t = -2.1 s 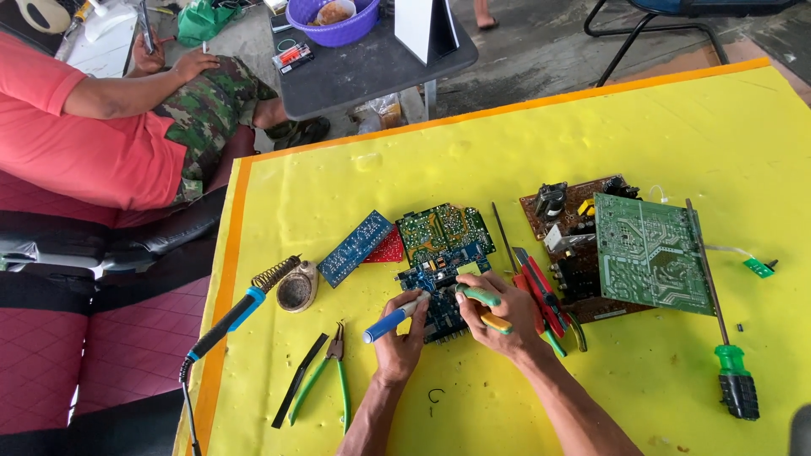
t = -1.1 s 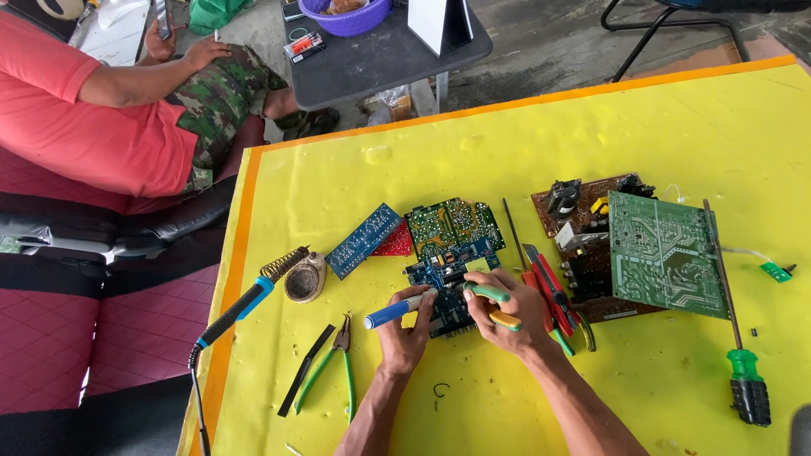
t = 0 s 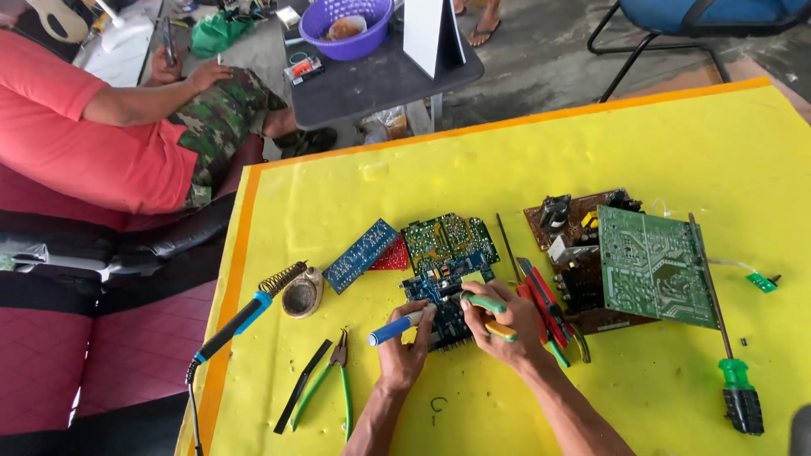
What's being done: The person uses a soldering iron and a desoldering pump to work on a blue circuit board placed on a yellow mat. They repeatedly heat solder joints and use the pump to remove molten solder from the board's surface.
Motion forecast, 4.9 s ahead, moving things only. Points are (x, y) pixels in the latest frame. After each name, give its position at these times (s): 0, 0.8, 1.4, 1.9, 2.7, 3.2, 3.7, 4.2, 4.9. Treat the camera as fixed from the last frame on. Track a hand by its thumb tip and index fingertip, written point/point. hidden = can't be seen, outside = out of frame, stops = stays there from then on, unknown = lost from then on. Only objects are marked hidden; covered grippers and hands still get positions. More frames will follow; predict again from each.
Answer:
right hand: (465, 302)/(466, 285) (465, 303)/(466, 287) (464, 304)/(465, 288) (464, 303)/(465, 288) (466, 302)/(465, 292) (467, 301)/(465, 290) (456, 306)/(452, 293) stops

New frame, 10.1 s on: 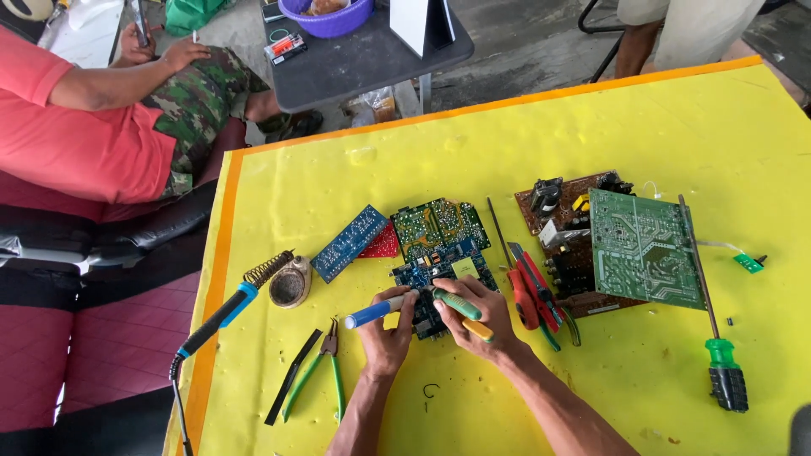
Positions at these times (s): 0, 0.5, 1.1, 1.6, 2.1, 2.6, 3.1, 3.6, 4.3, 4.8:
green and yellow handled pliers: (463, 314) (485, 302) (481, 303) (487, 296) (482, 302) (485, 297) stops
left hand: (413, 297)/(407, 288) (416, 300)/(410, 291) (420, 302)/(413, 292) (423, 304)/(417, 292) (427, 305)/(421, 293) (430, 305)/(425, 295) (425, 306)/(419, 293) stops
right hand: (438, 298)/(433, 284) (459, 292)/(454, 277) (452, 292)/(450, 277) (462, 288)/(458, 274) (458, 289)/(454, 276) (463, 291)/(459, 278) (459, 288)/(458, 269) (460, 291)/(460, 272) (459, 289)/(459, 269) (463, 289)/(461, 276)

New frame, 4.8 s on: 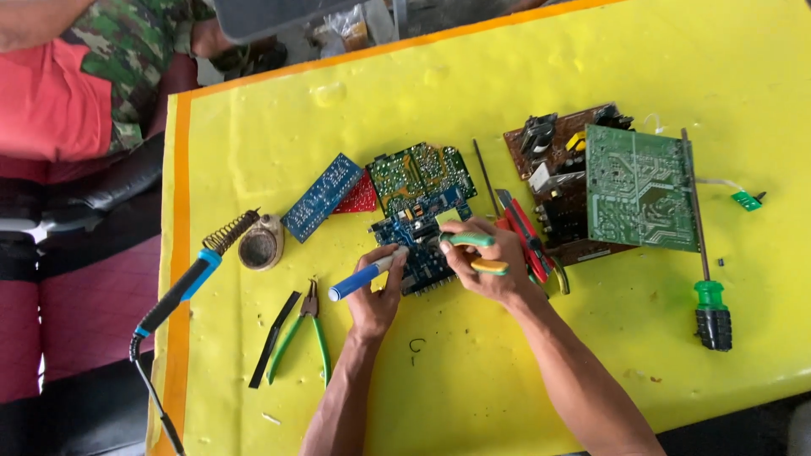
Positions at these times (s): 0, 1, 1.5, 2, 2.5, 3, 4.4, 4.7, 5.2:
green and yellow handled pliers: (475, 252) (507, 240) (498, 241) (498, 242) (522, 229) (516, 231) stops
right hand: (447, 244)/(445, 229) (474, 235)/(471, 224) (467, 239)/(462, 227) (466, 239)/(462, 226) (491, 224)/(488, 213) (486, 232)/(485, 223) stops

